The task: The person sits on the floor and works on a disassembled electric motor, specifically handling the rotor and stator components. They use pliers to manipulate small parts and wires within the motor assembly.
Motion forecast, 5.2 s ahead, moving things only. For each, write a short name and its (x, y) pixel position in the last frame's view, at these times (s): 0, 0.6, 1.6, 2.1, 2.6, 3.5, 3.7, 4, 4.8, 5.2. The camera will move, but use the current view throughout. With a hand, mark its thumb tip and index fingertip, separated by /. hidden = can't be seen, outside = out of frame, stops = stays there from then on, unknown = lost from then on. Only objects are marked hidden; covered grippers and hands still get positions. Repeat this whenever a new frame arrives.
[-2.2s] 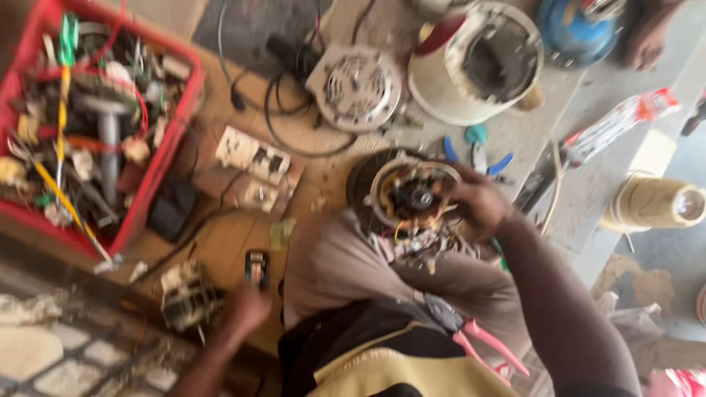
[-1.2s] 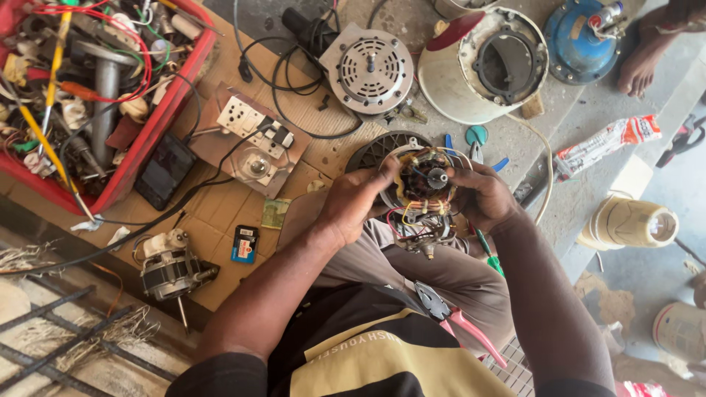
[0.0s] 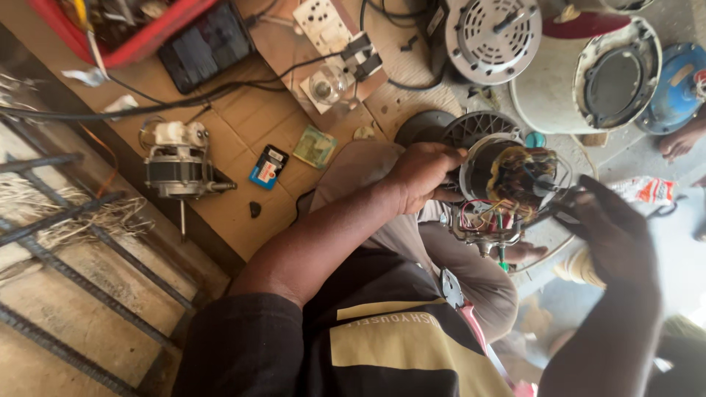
electric motor assembly with exposed windings and wires: (507, 182) (489, 179) (500, 185) (498, 185) (499, 181) (502, 192) (499, 192) (484, 195) (478, 190) (572, 195)
left hand: (469, 147)/(478, 154) (463, 171)/(465, 169) (464, 172)/(462, 170) (461, 166)/(458, 166) (461, 165)/(459, 167) (466, 166)/(462, 166) (477, 162)/(468, 165) (473, 163)/(467, 159) (448, 154)/(453, 158) (546, 150)/(548, 156)
right hand: (585, 193)/(581, 173) (469, 191)/(490, 152) (490, 215)/(527, 147) (490, 207)/(529, 151) (491, 208)/(535, 152) (523, 229)/(565, 151) (592, 180)/(554, 165) (536, 177)/(509, 174) (544, 174)/(509, 178) (648, 192)/(612, 182)

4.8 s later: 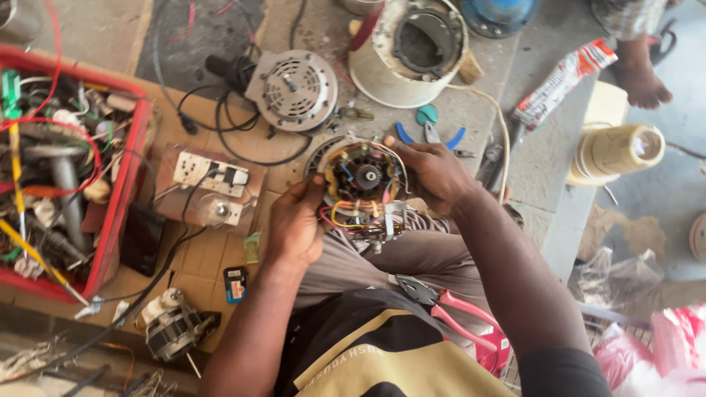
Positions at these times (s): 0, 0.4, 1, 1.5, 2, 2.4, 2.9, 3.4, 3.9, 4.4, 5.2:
electric motor assembly with exposed windings and wires: (363, 185) (418, 142) (485, 132) (472, 114) (479, 111) (476, 112) (472, 113) (478, 113) (487, 104) (501, 95) (408, 140)
left hand: (318, 178)/(331, 176) (369, 126)/(382, 125) (466, 103)/(473, 102) (463, 95)/(468, 93) (454, 94)/(460, 85) (452, 91)/(456, 87) (448, 104)/(451, 101) (447, 100)/(450, 99) (463, 91)/(468, 89) (463, 97)/(471, 95) (367, 154)/(375, 149)
right hand: (392, 139)/(380, 159) (474, 92)/(449, 103) (525, 62)/(502, 92) (491, 40)/(493, 87) (476, 40)/(476, 62) (474, 37)/(479, 73) (473, 43)/(486, 80) (474, 80)/(473, 58) (496, 97)/(489, 47) (493, 87)/(498, 53) (423, 125)/(421, 105)

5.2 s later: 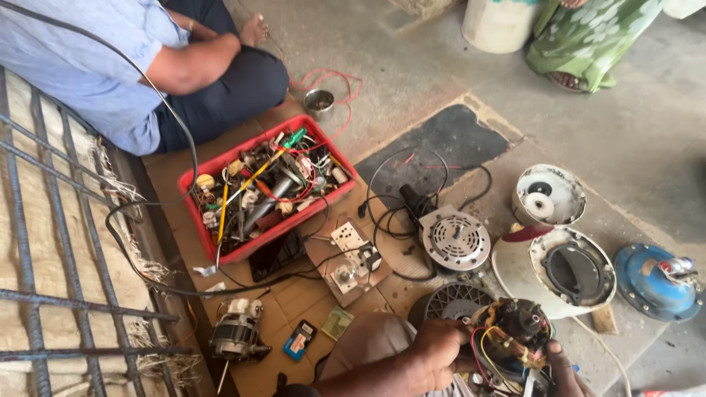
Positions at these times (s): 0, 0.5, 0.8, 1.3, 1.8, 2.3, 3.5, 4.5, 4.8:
electric motor assembly with exposed windings and wires: (511, 344) (490, 351) (484, 345) (473, 333) (473, 330) (464, 341) (467, 334) stops
small dark piece: (281, 379) (281, 379) (281, 379) (281, 379) (281, 379) (281, 379) hidden hidden outside
left hand: (477, 328)/(487, 329) (462, 331)/(471, 332) (446, 346)/(455, 346) (447, 332)/(452, 330) (453, 327)/(460, 326) (438, 350)/(448, 344) (292, 358)/(285, 360) (385, 371)/(385, 382) outside
right hand: (542, 339)/(546, 323) (536, 346)/(527, 337) (530, 357)/(513, 354) (520, 346)/(503, 343) (519, 340)/(501, 325) (535, 376)/(521, 377) outside outside outside

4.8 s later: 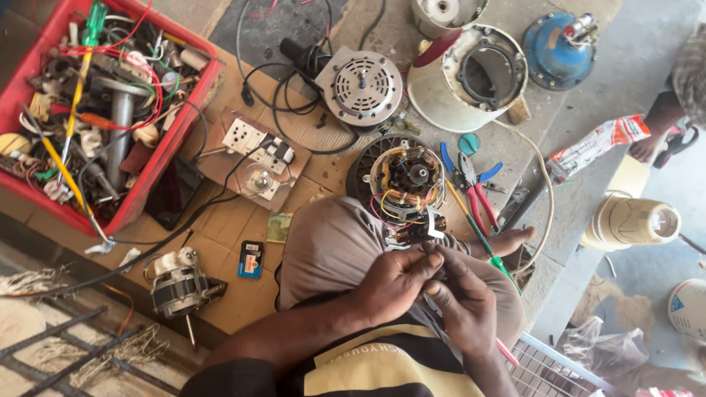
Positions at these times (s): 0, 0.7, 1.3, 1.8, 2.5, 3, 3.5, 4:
small dark piece: (430, 248) (437, 265) (444, 264) (450, 257) (446, 280) (458, 259) (456, 265) hidden
left hand: (436, 256)/(442, 272) (445, 284)/(445, 290) (443, 265)/(449, 277) (454, 266)/(460, 278) (449, 286)/(450, 300) (473, 266)/(475, 275) (467, 251)/(476, 271) (465, 258)/(476, 264)
right hand: (430, 288)/(435, 250) (452, 261)/(445, 248) (452, 276)/(441, 250) (458, 263)/(446, 256) (463, 286)/(454, 261) (469, 262)/(475, 251) (471, 270)/(467, 241) (510, 246)/(501, 243)

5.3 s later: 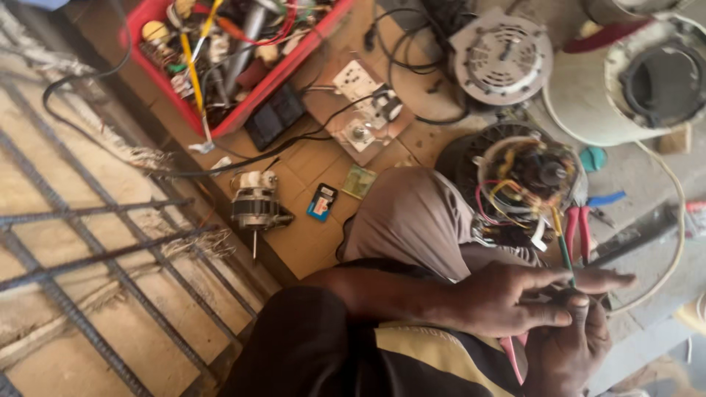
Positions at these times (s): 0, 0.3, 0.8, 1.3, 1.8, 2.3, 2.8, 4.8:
small dark piece: (555, 296) (550, 282) (525, 290) (505, 294) (514, 271) hidden hidden hidden
left hand: (560, 325)/(570, 278) (551, 304)/(558, 269) (515, 303)/(533, 275) (499, 330)/(521, 278) (513, 292)/(532, 260) (515, 281)/(515, 270) (535, 299)/(538, 310) unknown
right hand: (584, 304)/(565, 298) (587, 303)/(558, 286) (527, 312)/(521, 283) (502, 303)/(489, 305) (575, 306)/(521, 275) (577, 313)/(565, 285) (513, 308)/(530, 276) (536, 303)/(526, 305)

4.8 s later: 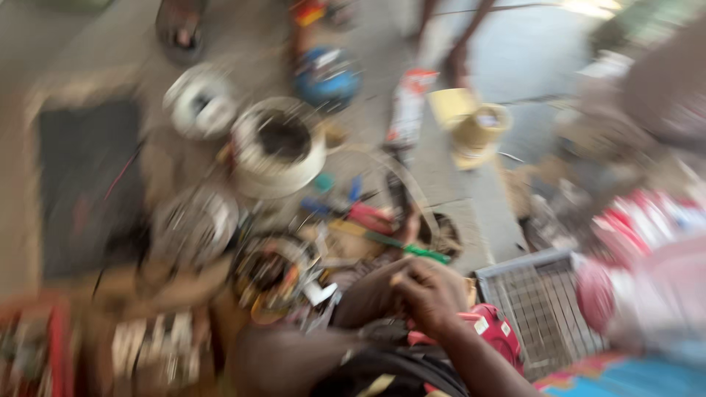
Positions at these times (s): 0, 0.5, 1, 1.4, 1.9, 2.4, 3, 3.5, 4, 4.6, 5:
right hand: (399, 278)/(399, 286) (432, 245)/(421, 236) (416, 255)/(415, 260) (369, 316)/(354, 306) (363, 330)/(348, 321) (431, 248)/(426, 249) (439, 230)/(430, 228) (448, 273)/(431, 249) (326, 287)/(317, 227) (311, 289)/(299, 227) (356, 323)/(350, 257)

